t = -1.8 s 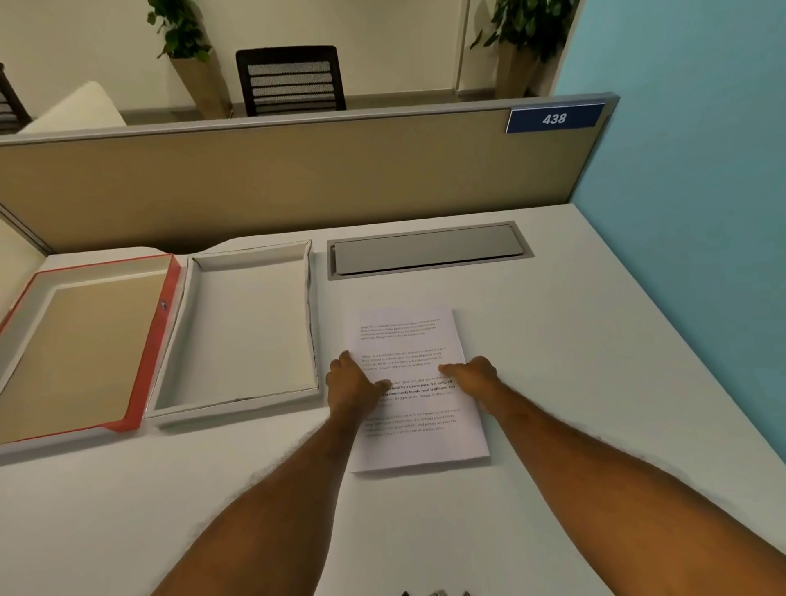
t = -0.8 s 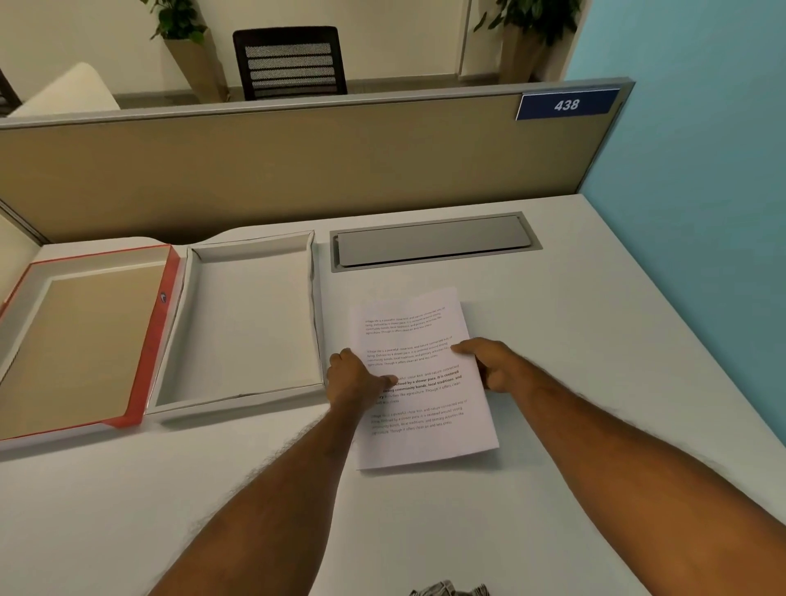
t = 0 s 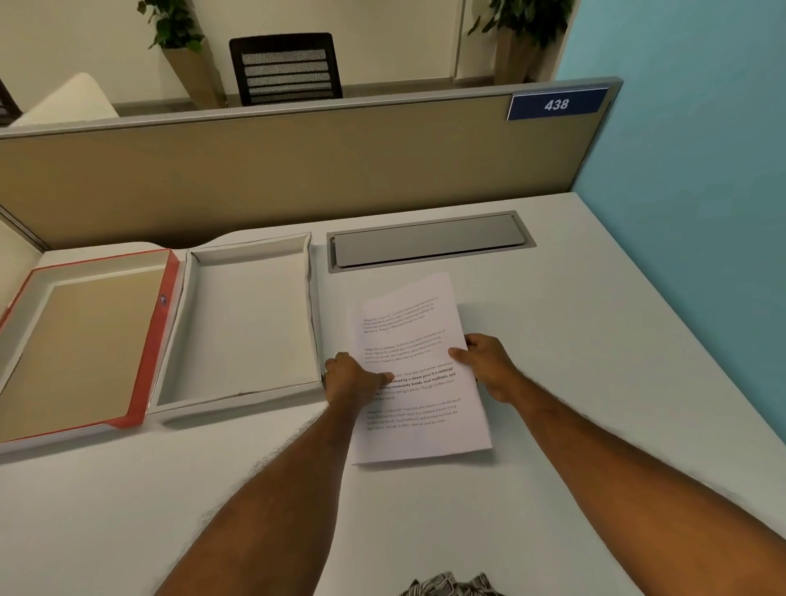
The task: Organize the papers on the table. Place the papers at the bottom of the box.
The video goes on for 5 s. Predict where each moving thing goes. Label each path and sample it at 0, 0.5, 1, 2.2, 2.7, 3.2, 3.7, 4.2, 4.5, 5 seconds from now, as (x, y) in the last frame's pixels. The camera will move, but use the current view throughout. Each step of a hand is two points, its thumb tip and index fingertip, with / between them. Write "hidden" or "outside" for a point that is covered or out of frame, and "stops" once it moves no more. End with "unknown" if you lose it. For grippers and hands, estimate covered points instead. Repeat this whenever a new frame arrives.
stack of printed white papers: (413, 371) (421, 351) (419, 354) (425, 363) (424, 355) (421, 318) (409, 352) (330, 314) (258, 304) (236, 315)
left hand: (395, 374)/(350, 361) (395, 363)/(361, 337) (381, 371)/(348, 349) (376, 374)/(357, 350) (369, 385)/(356, 361) (366, 355)/(361, 350) (355, 369)/(353, 374) (266, 328)/(265, 332) (202, 318)/(204, 324) (185, 325)/(185, 330)
right hand: (450, 353)/(448, 345) (473, 343)/(469, 330) (477, 362)/(478, 348) (467, 370)/(482, 343) (472, 373)/(482, 350) (477, 336)/(480, 332) (460, 343)/(460, 345) (371, 297)/(375, 301) (303, 288)/(310, 292) (272, 307)/(281, 305)

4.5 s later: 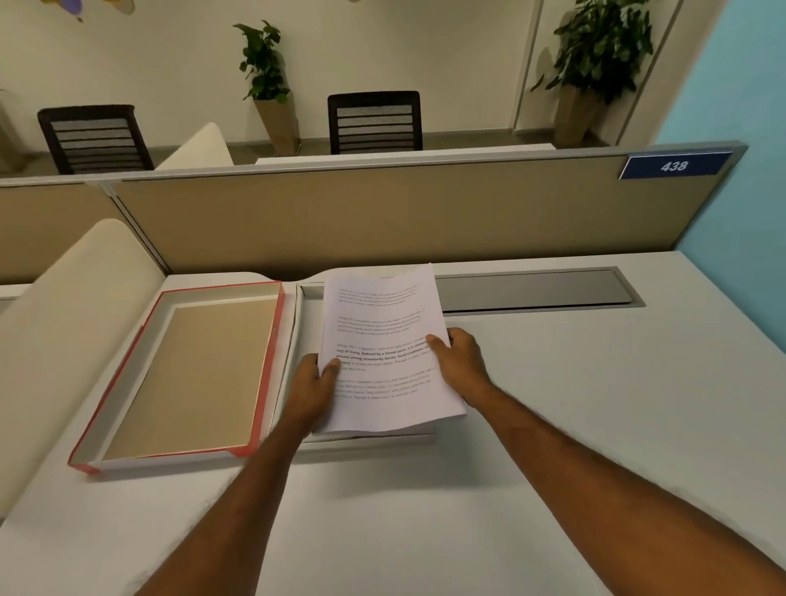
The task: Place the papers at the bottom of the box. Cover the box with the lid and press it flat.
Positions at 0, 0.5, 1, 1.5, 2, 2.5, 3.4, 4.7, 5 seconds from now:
stack of printed white papers: (384, 348) (345, 351) (346, 352) (344, 352) (333, 371) stops
red and gold box lid: (194, 371) (194, 371) (194, 371) (194, 371) (194, 371) (196, 370) (172, 328) (339, 292) (345, 302)
left hand: (336, 357)/(331, 362) (306, 360)/(302, 365) (312, 368)/(305, 371) (316, 371)/(303, 357) (258, 389)/(236, 370) (189, 439)/(154, 426) (165, 365)/(135, 363) (226, 335)/(246, 330) (249, 324)/(265, 321)
right hand: (431, 336)/(432, 339) (387, 350)/(392, 347) (388, 355)/(395, 353) (365, 357)/(403, 332) (297, 379)/(321, 345) (214, 462)/(215, 434) (190, 392)/(208, 367) (411, 297)/(408, 299) (418, 312)/(416, 314)

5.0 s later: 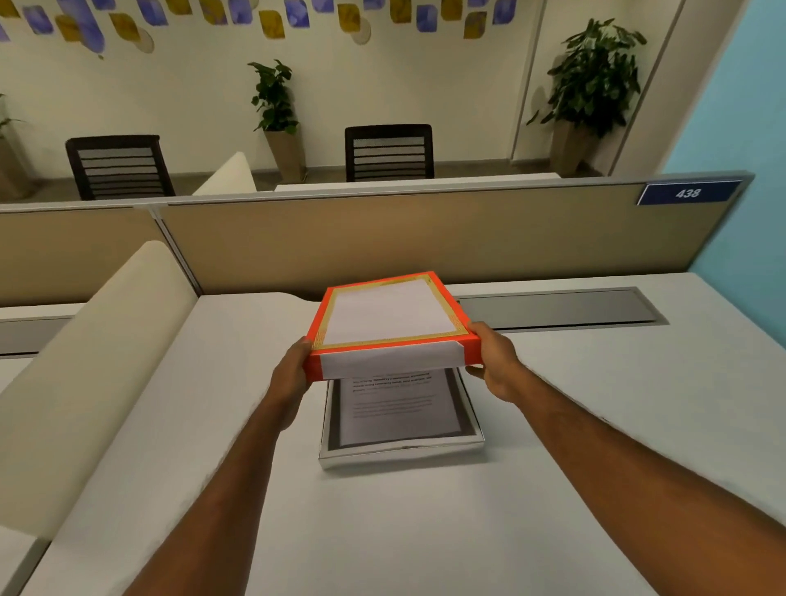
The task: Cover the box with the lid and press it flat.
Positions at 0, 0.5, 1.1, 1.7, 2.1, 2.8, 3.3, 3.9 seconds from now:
red and gold box lid: (388, 320) (391, 355) (392, 367) (398, 370) (399, 373) (398, 385) (399, 382) (393, 374)
left hand: (312, 338)/(325, 336) (322, 405)/(322, 392) (340, 441)/(324, 417) (351, 437)/(333, 419) (345, 385)/(325, 368) (386, 341)/(373, 322) (385, 349)/(368, 328) (393, 406)/(378, 374)
right hand: (471, 327)/(466, 329) (468, 387)/(462, 376) (469, 414)/(471, 391) (473, 420)/(474, 401) (461, 370)/(470, 356) (422, 324)/(431, 310) (427, 339)/(434, 324) (430, 398)/(444, 364)

